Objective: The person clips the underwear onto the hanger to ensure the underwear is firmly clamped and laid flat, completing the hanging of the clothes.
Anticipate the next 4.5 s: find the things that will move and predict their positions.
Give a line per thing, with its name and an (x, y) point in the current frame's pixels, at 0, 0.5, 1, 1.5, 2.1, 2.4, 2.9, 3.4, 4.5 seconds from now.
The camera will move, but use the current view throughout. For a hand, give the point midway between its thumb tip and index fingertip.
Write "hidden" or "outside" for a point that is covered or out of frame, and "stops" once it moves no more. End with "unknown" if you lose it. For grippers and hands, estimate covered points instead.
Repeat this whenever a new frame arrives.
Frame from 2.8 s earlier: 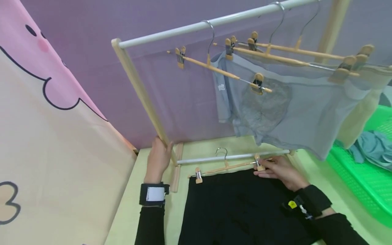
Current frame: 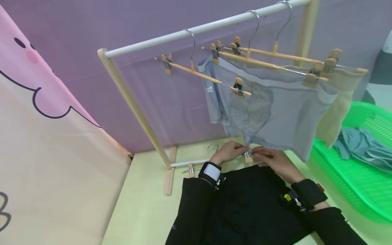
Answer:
wooden clip hanger: (219, 163) (209, 164) (205, 166) (205, 167) (204, 167) (204, 167) (227, 158) stops
right hand: (255, 151) (262, 161) (256, 162) (255, 163) (252, 159) (254, 159) (253, 155) (256, 147) (259, 146)

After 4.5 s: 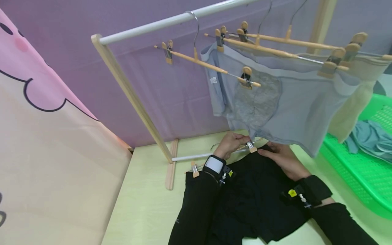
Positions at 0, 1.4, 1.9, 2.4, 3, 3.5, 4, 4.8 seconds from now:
wooden clip hanger: (233, 152) (225, 158) (226, 159) stops
black boxer underwear: (244, 196) (239, 197) (238, 196) (239, 197) (240, 204) stops
left hand: (252, 140) (206, 151) (191, 168) (192, 175) (192, 178) (195, 179) (197, 178) (195, 169)
right hand: (263, 140) (263, 140) (269, 147) (228, 171) (194, 170) (192, 172) (192, 163) (193, 163)

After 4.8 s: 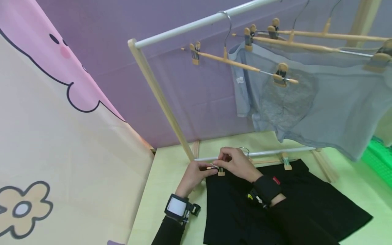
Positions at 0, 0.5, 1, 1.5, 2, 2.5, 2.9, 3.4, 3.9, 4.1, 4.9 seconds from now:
wooden clip hanger: (253, 162) (254, 161) (249, 162) (248, 164) (249, 170) (243, 163) (243, 160) (244, 159) (243, 157) (240, 157) (249, 129)
black boxer underwear: (266, 208) (265, 207) (262, 204) (261, 205) (260, 210) (253, 206) (252, 204) (254, 204) (255, 203) (254, 200) (261, 167)
left hand: (218, 170) (219, 170) (217, 169) (216, 172) (216, 174) (208, 168) (208, 164) (190, 147) (185, 138) (187, 140) (187, 142)
right hand: (217, 164) (219, 161) (265, 155) (282, 163) (283, 170) (276, 161) (270, 157) (270, 154) (269, 151) (267, 150) (277, 131)

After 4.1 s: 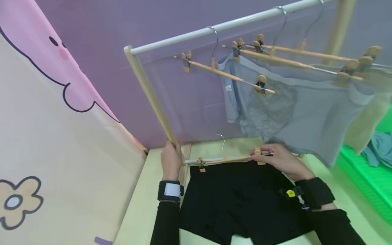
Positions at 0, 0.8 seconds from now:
wooden clip hanger: (227, 160) (235, 134)
black boxer underwear: (238, 202) (245, 170)
right hand: (252, 155) (260, 137)

